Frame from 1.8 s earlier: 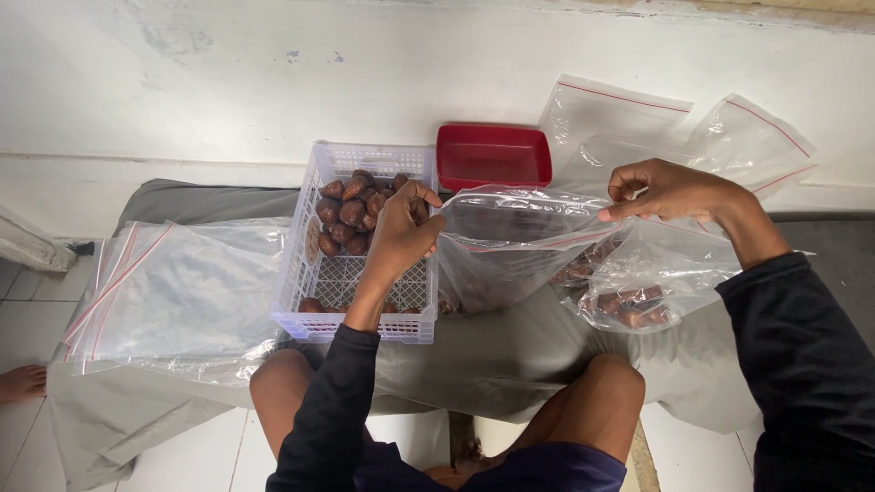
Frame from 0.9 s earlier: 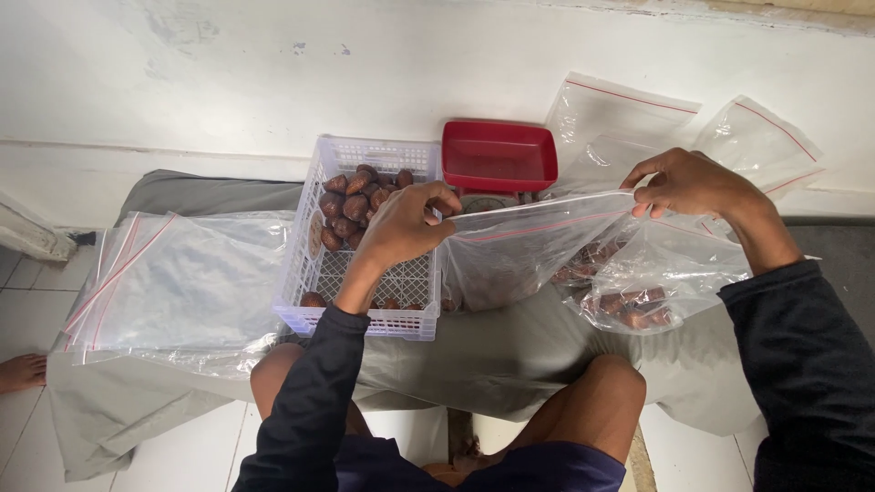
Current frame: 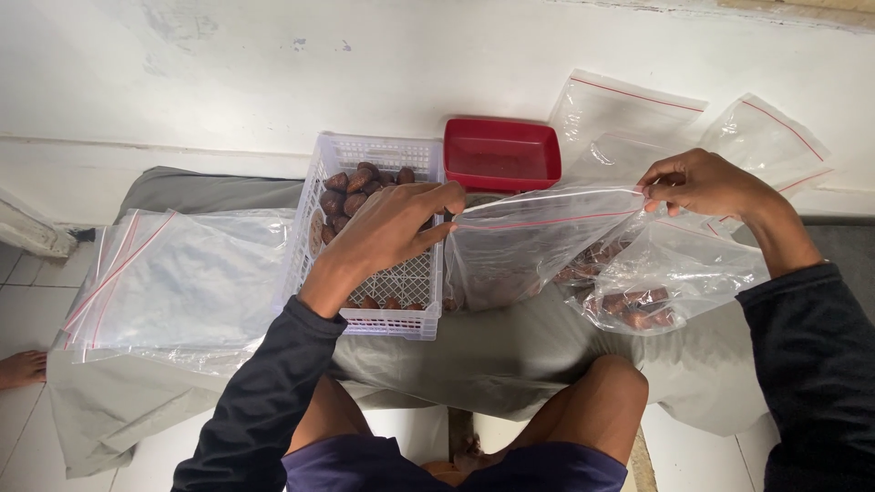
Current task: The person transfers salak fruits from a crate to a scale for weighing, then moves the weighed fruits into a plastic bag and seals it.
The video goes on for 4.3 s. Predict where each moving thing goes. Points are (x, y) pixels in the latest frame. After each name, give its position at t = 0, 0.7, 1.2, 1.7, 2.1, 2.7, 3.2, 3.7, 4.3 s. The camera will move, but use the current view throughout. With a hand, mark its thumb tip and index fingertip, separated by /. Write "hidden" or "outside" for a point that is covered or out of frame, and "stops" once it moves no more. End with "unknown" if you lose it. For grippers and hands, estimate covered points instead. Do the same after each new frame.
clear zip bag of salak fruits: (521, 250) (525, 249) (506, 263) (496, 263) stops
left hand: (452, 227)/(459, 214) (462, 230)/(463, 227) (457, 239)/(455, 213) (446, 229)/(452, 225) (446, 232)/(451, 225) (449, 230)/(456, 229) (452, 230)/(455, 231) (454, 230)/(451, 242) (455, 233)/(450, 247)
right hand: (644, 192)/(638, 199) (631, 170)/(629, 158) (491, 235)/(481, 231) (472, 236)/(466, 229) (467, 238)/(465, 232) (467, 235)/(465, 230) (461, 232)/(461, 232) (466, 232)/(470, 237) (466, 236)/(453, 234)

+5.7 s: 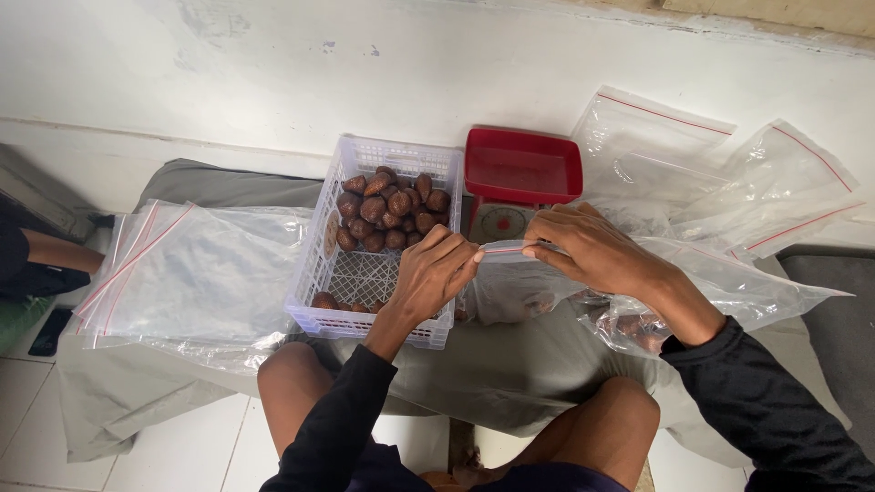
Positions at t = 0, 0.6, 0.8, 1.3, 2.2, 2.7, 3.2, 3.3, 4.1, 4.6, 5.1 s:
right hand: (534, 253)/(536, 256) (500, 258)/(502, 258) (509, 262)/(511, 261) (545, 252)/(543, 254) (515, 257)/(513, 247) (514, 259)/(519, 259) (568, 260)/(569, 259) (577, 256)/(581, 257) (591, 268)/(585, 246) (515, 261)/(522, 263) (563, 263)/(565, 266)

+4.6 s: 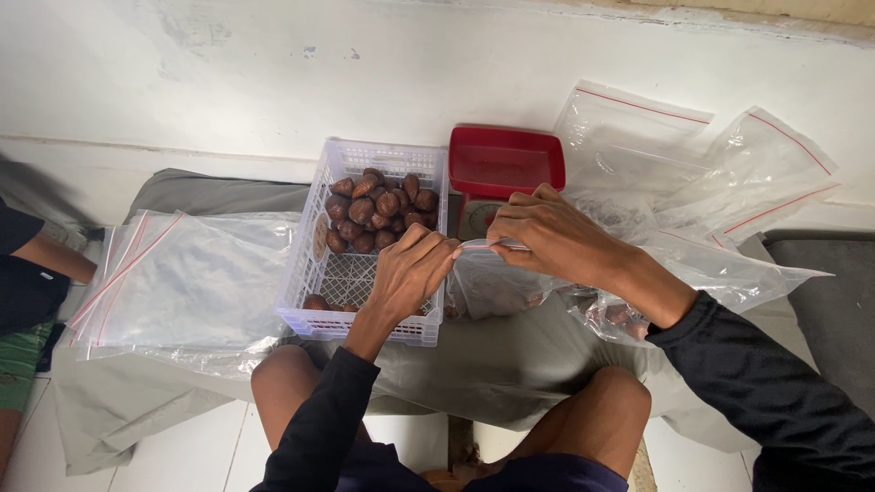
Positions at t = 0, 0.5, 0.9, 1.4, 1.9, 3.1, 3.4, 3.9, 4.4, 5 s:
left hand: (456, 249)/(461, 248) (460, 250)/(462, 248) (455, 250)/(455, 250) (447, 246)/(447, 247) (446, 246)/(447, 247) (476, 242)/(474, 247) (466, 241)/(464, 243) (462, 241)/(459, 246) (457, 241)/(452, 251) (455, 246)/(452, 254)
right hand: (498, 252)/(504, 253) (544, 252)/(547, 254) (579, 252)/(581, 254) (624, 249)/(625, 245) (655, 245)/(654, 239) (520, 250)/(513, 222) (485, 242)/(483, 241) (472, 244)/(477, 248) (477, 243)/(479, 243) (547, 245)/(547, 243)

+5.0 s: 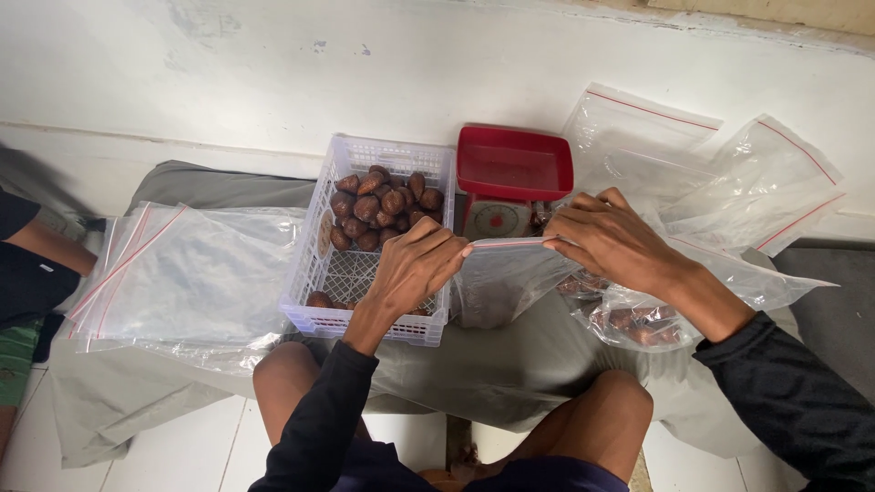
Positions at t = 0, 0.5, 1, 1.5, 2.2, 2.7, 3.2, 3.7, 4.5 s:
left hand: (466, 246)/(462, 255) (491, 247)/(497, 242) (478, 251)/(488, 257) (474, 241)/(477, 235) (468, 247)/(472, 254) (467, 246)/(470, 252) (470, 242)/(478, 247) (480, 243)/(485, 250) (473, 249)/(478, 250)
right hand: (556, 247)/(557, 245) (558, 244)/(556, 248) (561, 245)/(560, 249) (561, 250)/(559, 253) (491, 252)/(493, 255) (532, 251)/(531, 253) (591, 247)/(585, 246) (501, 252)/(503, 246) (535, 249)/(538, 253)

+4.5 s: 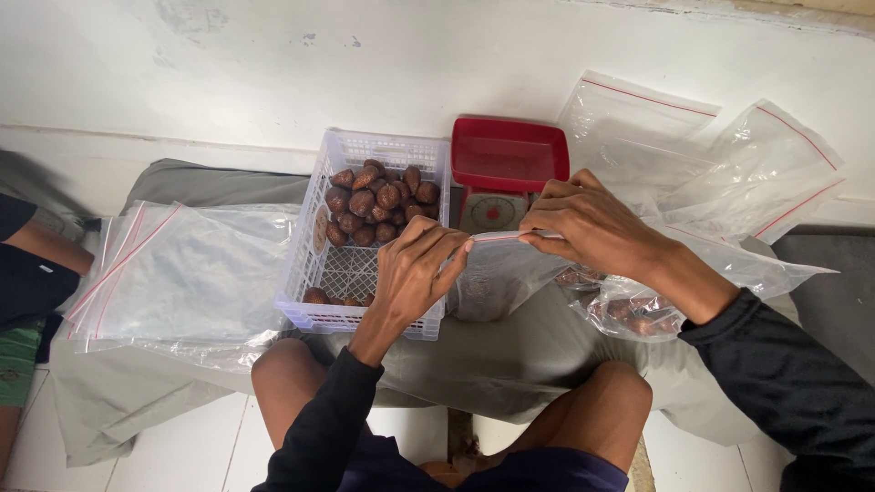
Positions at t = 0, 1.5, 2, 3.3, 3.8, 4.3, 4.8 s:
clear zip bag of salak fruits: (506, 271) (506, 276) (502, 274) (518, 259) (513, 260) (581, 200) (681, 145)
left hand: (466, 242)/(472, 243) (468, 240)/(473, 240) (461, 244)/(463, 243) (439, 238)/(441, 240) (453, 246)/(457, 238) (416, 252)/(404, 214) (434, 253)/(429, 222)
right hand: (529, 240)/(532, 244) (492, 245)/(493, 242) (503, 244)/(506, 250) (642, 215)/(652, 220) (572, 229)/(563, 226) (671, 115)/(663, 109) unknown

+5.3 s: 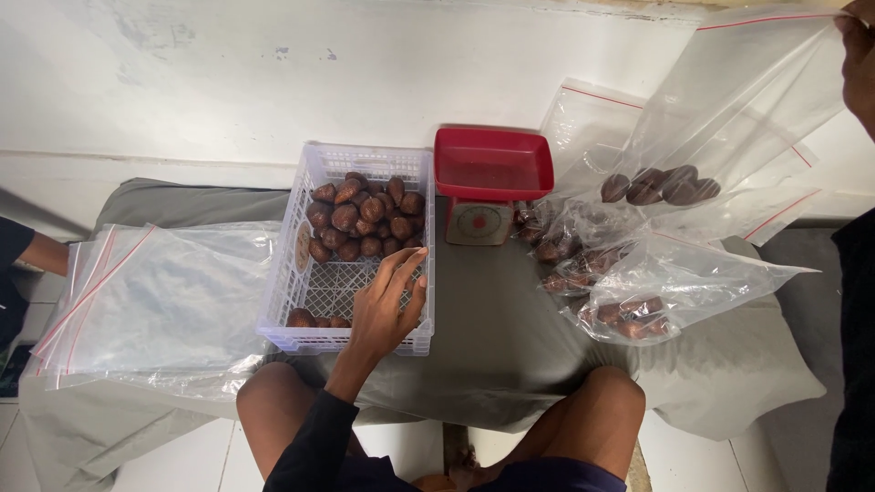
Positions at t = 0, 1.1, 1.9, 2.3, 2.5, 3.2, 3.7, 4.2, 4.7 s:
clear zip bag of salak fruits: (718, 116) (658, 177) (649, 188) stops
left hand: (422, 281)/(424, 254) (419, 289)/(422, 261) (348, 286)/(356, 277) (340, 290)/(343, 282) (344, 300)/(345, 292) (364, 321)/(364, 309) (364, 317)/(360, 307) (361, 307)/(357, 304) (363, 309)/(357, 305)
right hand: (846, 17)/(836, 31) (713, 134)/(728, 129) (577, 202)/(579, 187) (429, 258)/(423, 249) (400, 281)/(393, 272) (405, 323)/(409, 319) (404, 316)/(406, 320) stops

